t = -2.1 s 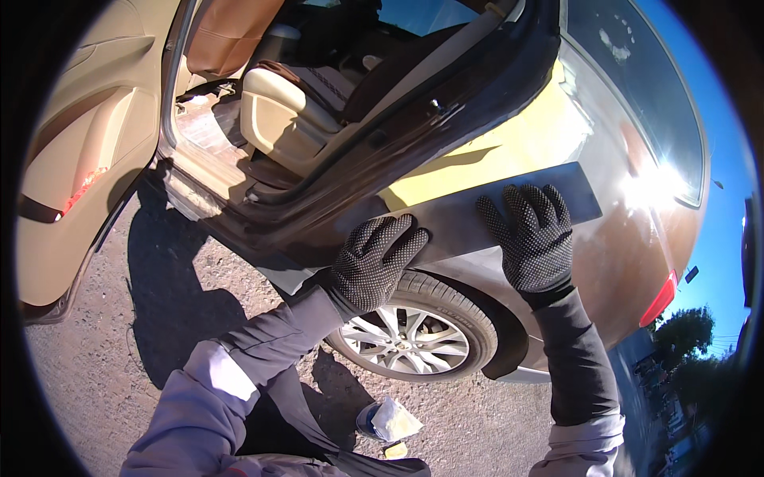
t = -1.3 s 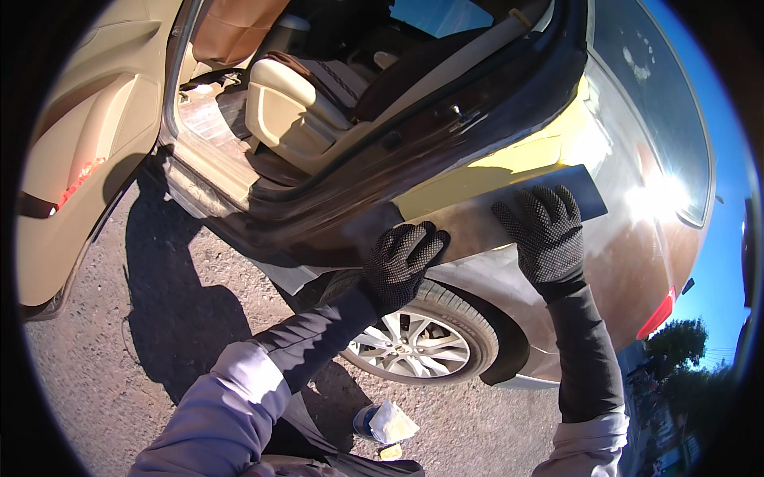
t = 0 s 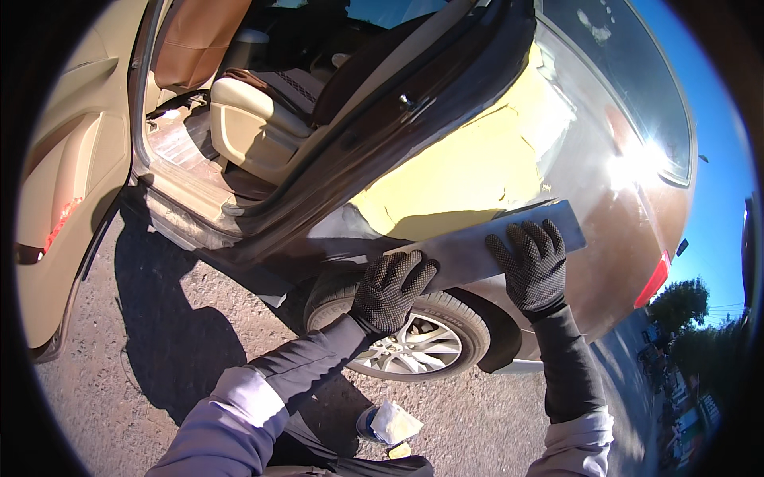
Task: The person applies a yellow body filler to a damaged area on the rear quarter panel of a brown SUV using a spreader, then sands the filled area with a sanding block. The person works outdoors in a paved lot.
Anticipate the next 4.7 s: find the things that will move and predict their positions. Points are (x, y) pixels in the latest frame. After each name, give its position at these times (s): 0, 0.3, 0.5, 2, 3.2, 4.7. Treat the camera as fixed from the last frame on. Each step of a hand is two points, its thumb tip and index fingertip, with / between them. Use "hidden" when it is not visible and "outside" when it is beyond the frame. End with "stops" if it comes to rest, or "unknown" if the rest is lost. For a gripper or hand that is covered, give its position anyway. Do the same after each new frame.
long flat metal spreader blade: (483, 250) (461, 195) (449, 169) (444, 203) (416, 217) (435, 211)
left hand: (411, 288)/(434, 264) (380, 248)/(400, 219) (380, 237)/(397, 205) (385, 256)/(397, 225) (360, 260)/(367, 223) (384, 256)/(394, 227)
right hand: (507, 256)/(492, 237) (500, 202)/(476, 169) (489, 178)/(459, 148) (487, 214)/(460, 181) (447, 221)/(423, 202) (469, 223)/(444, 195)

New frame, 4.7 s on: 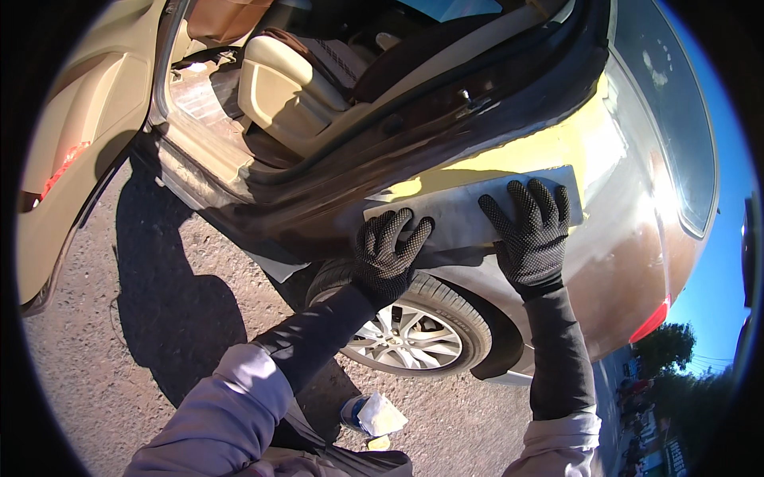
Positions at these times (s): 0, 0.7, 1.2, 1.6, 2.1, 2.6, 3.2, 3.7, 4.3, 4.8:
long flat metal spreader blade: (473, 215) (462, 257) (414, 249) (439, 223) (423, 251) (475, 225) (484, 186) (479, 237) (473, 271) (488, 185)
left hand: (410, 251)/(428, 223) (395, 274)/(418, 249) (354, 264)/(374, 242) (372, 246)/(392, 213) (368, 265)/(374, 246) (414, 254)/(427, 222) (435, 232)/(442, 199) (422, 268)/(439, 240) (410, 287)/(431, 261) (437, 233)/(441, 194)
right hand: (504, 234)/(487, 201) (495, 283)/(485, 249) (435, 266)/(424, 243) (467, 240)/(454, 213) (447, 267)/(433, 241) (508, 237)/(490, 215) (518, 203)/(499, 168) (512, 249)/(497, 224) (498, 293)/(498, 266) (523, 201)/(512, 163)

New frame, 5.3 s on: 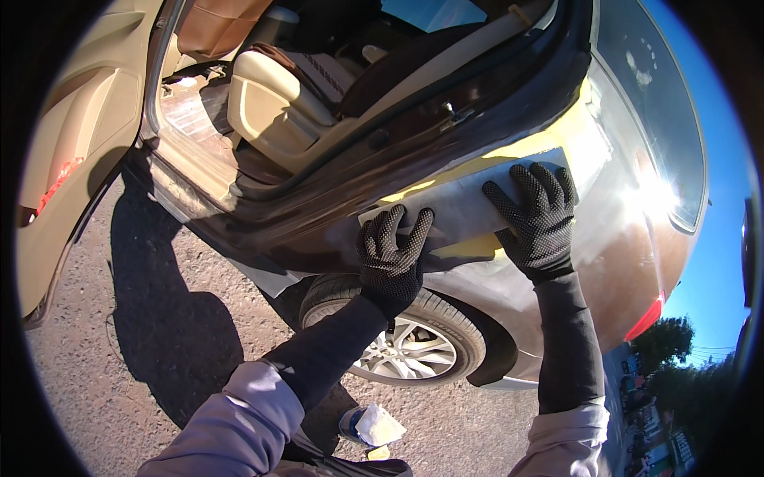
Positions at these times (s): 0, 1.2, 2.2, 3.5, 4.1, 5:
long flat metal spreader blade: (466, 206) (475, 217) (469, 232) (476, 242) (469, 194) (475, 243)
left hand: (419, 250)/(428, 215) (422, 259)/(427, 224) (416, 274)/(429, 235) (417, 275)/(430, 238) (425, 244)/(425, 206) (425, 284)/(436, 247)
right hand: (507, 224)/(493, 187) (511, 235)/(501, 199) (509, 248)/(499, 213) (508, 262)/(504, 231) (509, 211)/(492, 177) (515, 252)/(503, 231)

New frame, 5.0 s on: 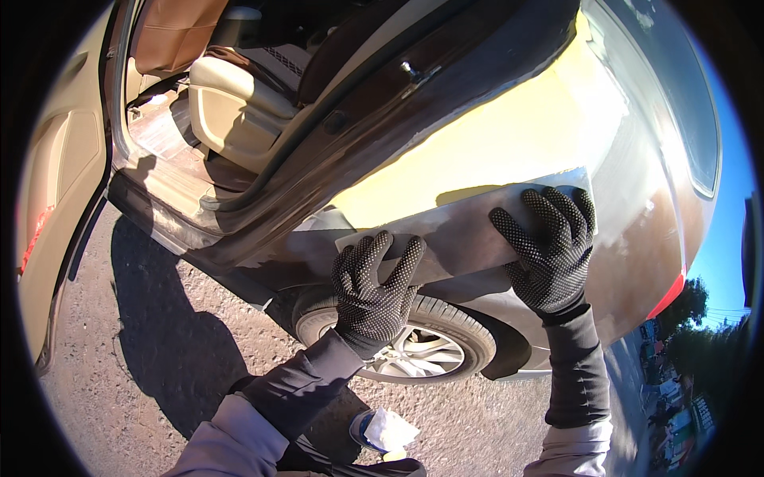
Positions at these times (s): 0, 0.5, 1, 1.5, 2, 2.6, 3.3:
long flat metal spreader blade: (466, 235) (461, 276) (467, 357) (479, 457) (472, 465) (477, 467) (520, 475)
small filler-stained metal scraper: (389, 432) (389, 432) (389, 432) (389, 432) (385, 431) (397, 433) (439, 449)
left hand: (412, 287)/(417, 245) (400, 313)/(417, 275) (373, 389)/(374, 352) (334, 408)/(327, 404) (364, 425)/(353, 418) (367, 422)/(366, 419) (419, 425)/(424, 422)
right hand: (518, 243)/(499, 218) (490, 300)/(496, 264) (505, 388)/(513, 374) (466, 464)/(467, 461) (456, 474)/(458, 472) (467, 475)/(470, 470) outside

